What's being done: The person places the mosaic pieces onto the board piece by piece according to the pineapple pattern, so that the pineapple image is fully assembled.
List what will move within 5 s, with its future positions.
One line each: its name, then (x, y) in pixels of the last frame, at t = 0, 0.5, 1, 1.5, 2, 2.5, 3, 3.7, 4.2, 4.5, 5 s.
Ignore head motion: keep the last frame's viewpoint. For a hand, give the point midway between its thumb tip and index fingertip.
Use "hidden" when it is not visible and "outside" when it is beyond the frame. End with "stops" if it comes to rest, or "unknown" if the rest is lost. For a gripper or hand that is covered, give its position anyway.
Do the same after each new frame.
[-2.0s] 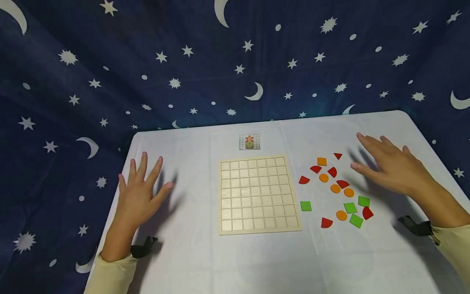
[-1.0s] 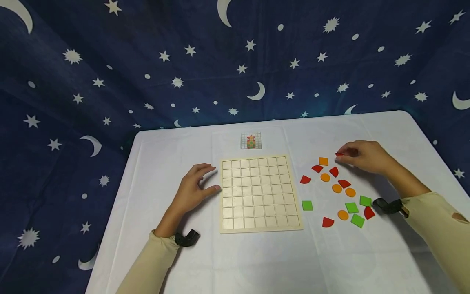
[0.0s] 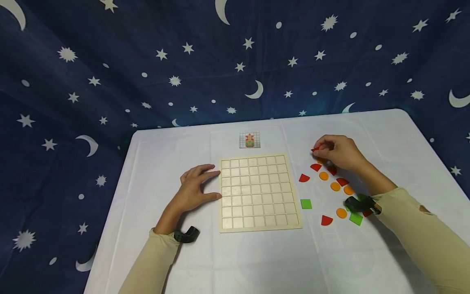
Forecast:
red triangle tile: (315, 149) (276, 156) (254, 169) stops
right hand: (317, 152) (279, 156) (257, 168) (255, 170) (255, 171) (255, 170) (257, 170) (318, 152) (327, 158) stops

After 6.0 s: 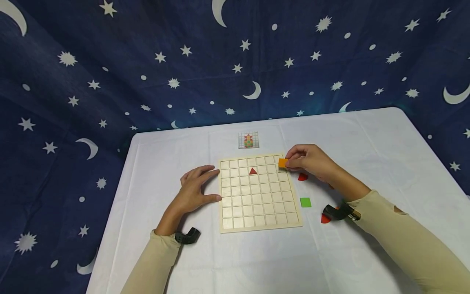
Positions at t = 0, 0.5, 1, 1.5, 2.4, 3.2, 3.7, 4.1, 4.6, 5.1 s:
orange square tile: (283, 163) (262, 174) (255, 178) stops
red quarter-circle tile: (314, 165) (314, 165) (314, 165) (314, 165) (314, 165) (314, 165) (312, 165) (309, 161) (290, 170) (275, 174)
right hand: (288, 163) (266, 173) (259, 177) (259, 178) (270, 173) (316, 167) (315, 166) (312, 162) (292, 169) (275, 175)

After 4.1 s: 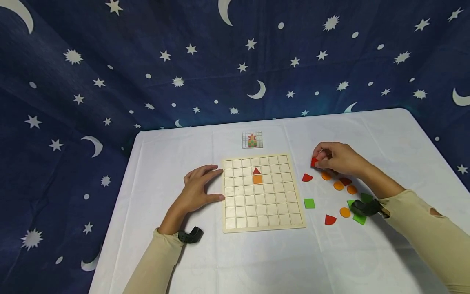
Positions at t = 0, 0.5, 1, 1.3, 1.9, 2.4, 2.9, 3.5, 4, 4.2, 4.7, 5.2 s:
red quarter-circle tile: (314, 162) (294, 171) (279, 174) (273, 176) (268, 178) stops
red quarter-circle tile: (335, 169) (335, 169) (335, 169) (335, 169) (335, 169) (335, 169) (335, 169) (335, 169) (335, 169) (335, 169) (339, 170) (320, 163)
right hand: (317, 163) (296, 169) (279, 176) (274, 177) (270, 179) (268, 178) (269, 178) (298, 164) (336, 161) (340, 165) (340, 172) (320, 166)

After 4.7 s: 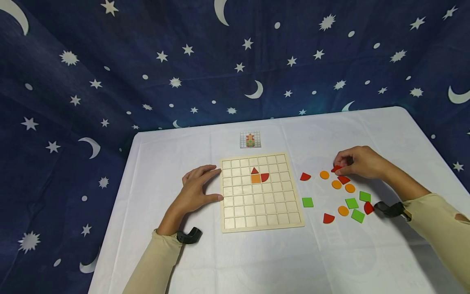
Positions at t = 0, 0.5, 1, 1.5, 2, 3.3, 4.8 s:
red quarter-circle tile: (336, 169) (317, 162) (276, 169) (253, 174) (246, 179) stops
right hand: (338, 171) (318, 165) (280, 169) (256, 173) (249, 179) (249, 180) (325, 176)

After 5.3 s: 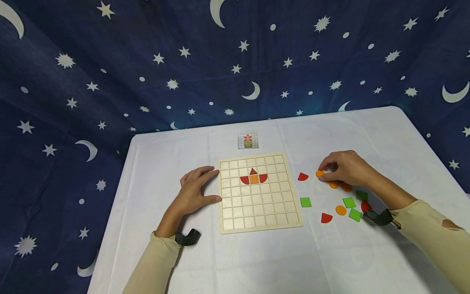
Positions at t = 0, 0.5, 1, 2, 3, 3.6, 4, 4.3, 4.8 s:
orange round tile: (320, 174) (299, 173) (270, 183) (257, 188) stops
right hand: (322, 176) (300, 176) (271, 186) (257, 191) (258, 190) (292, 171) (305, 176) (305, 177) (305, 180)

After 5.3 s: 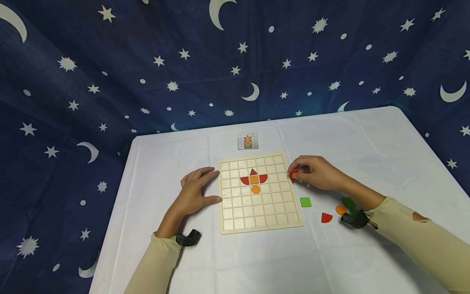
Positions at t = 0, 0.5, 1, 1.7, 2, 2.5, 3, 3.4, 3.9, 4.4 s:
red quarter-circle tile: (293, 173) (282, 178) (271, 184) (266, 187) stops
right hand: (294, 176) (282, 178) (272, 183) (268, 187) (268, 188) (268, 189) (269, 190) (292, 176) (328, 177) (339, 182)

